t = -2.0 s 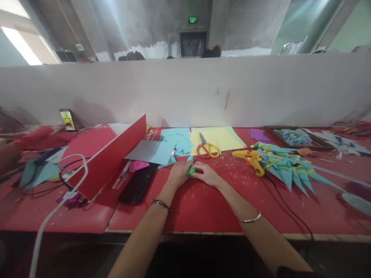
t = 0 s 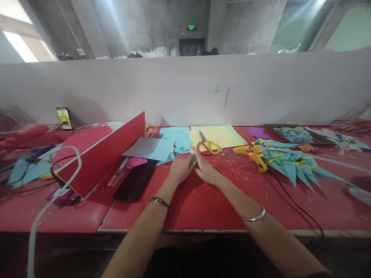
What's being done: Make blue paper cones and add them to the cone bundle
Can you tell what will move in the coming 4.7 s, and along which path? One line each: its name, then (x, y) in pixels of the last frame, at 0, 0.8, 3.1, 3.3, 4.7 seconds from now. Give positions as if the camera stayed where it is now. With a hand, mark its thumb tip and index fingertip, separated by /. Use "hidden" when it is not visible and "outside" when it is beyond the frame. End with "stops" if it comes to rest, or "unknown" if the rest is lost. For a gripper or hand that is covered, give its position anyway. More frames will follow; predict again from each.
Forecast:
green clay packet: (192, 161) hidden (164, 166) stops
left hand: (196, 161)/(194, 159) (179, 152)/(179, 154) unknown
right hand: (196, 166)/(190, 148) (197, 156)/(192, 157) (193, 158)/(190, 148) (193, 158)/(189, 152) (196, 154)/(195, 155)

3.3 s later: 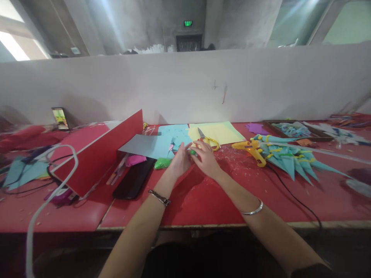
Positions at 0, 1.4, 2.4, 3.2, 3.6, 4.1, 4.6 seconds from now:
right hand: (192, 155)/(188, 149) (195, 151)/(194, 152) (195, 154)/(192, 150) (203, 147)/(200, 147) (200, 149)/(198, 150) (202, 147)/(199, 150) (201, 149)/(198, 153)

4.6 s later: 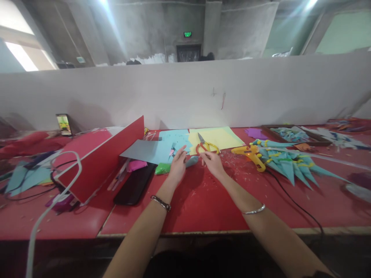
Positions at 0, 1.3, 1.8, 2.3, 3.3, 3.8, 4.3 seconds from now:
left hand: (187, 152)/(187, 147) (195, 155)/(193, 151) (205, 159)/(208, 154) (192, 151)/(197, 142) (198, 155)/(209, 152) (182, 142)/(193, 136) (204, 151)/(209, 145)
right hand: (201, 154)/(198, 159) (195, 160)/(190, 153) (200, 152)/(195, 140) (190, 165)/(186, 146) (196, 158)/(197, 139) (187, 168)/(186, 147) (196, 160)/(190, 143)

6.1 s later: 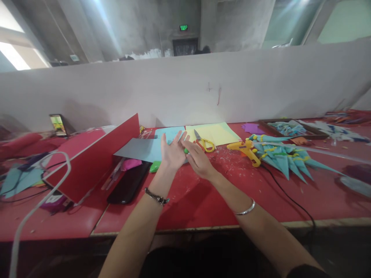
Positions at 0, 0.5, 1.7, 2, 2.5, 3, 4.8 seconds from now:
small green clay piece: (186, 151) hidden (200, 152) (199, 151) (197, 148) (195, 149) (184, 142)
left hand: (165, 132)/(182, 131) (185, 150)/(185, 148) (184, 156)/(184, 154) (187, 159)/(188, 158) (188, 162)/(189, 159) (187, 161)/(188, 159) (188, 154)/(186, 154)
right hand: (187, 155)/(181, 143) (190, 156)/(184, 155) (198, 154)/(192, 151) (197, 149)/(192, 148) (198, 145)/(193, 144) (196, 146)/(191, 145) (200, 160)/(195, 159)

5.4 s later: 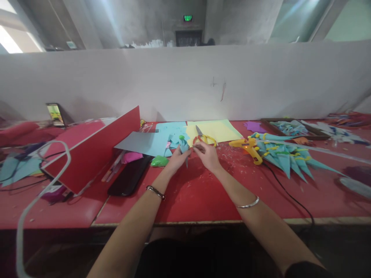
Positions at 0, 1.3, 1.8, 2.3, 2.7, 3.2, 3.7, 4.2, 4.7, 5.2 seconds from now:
small green clay piece: (181, 137) (181, 135) (169, 132) (175, 135) (180, 136) (190, 139) (188, 138) (187, 138) (187, 137) (181, 136)
blue paper cone: (184, 148) (182, 145) (174, 143) (180, 147) (183, 148) (188, 150) (188, 150) (186, 150) (186, 149) (183, 147)
left hand: (193, 150)/(189, 149) (192, 146)/(189, 152) (185, 142)/(184, 147) (192, 150)/(194, 151) (195, 152)/(196, 155) (198, 156)/(198, 156) (196, 155)/(195, 155) (197, 154)/(194, 155) (198, 155)/(193, 155) (194, 150)/(193, 151)
right hand: (194, 149)/(192, 147) (192, 148)/(189, 147) (206, 139)/(204, 138) (198, 143)/(197, 143) (201, 142)/(195, 141) (199, 143)/(195, 143) (195, 146)/(193, 145) stops

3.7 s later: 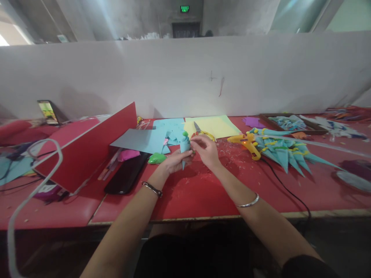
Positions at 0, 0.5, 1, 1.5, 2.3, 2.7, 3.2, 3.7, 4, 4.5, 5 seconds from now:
small green clay piece: (185, 134) (184, 134) (184, 134) (178, 132) stops
blue paper cone: (185, 147) (183, 146) (183, 146) (180, 144) stops
left hand: (194, 152)/(193, 152) (194, 151)/(191, 151) (195, 151)/(191, 151) (192, 147)/(190, 147) (188, 141)/(186, 148) (189, 143)/(187, 149) stops

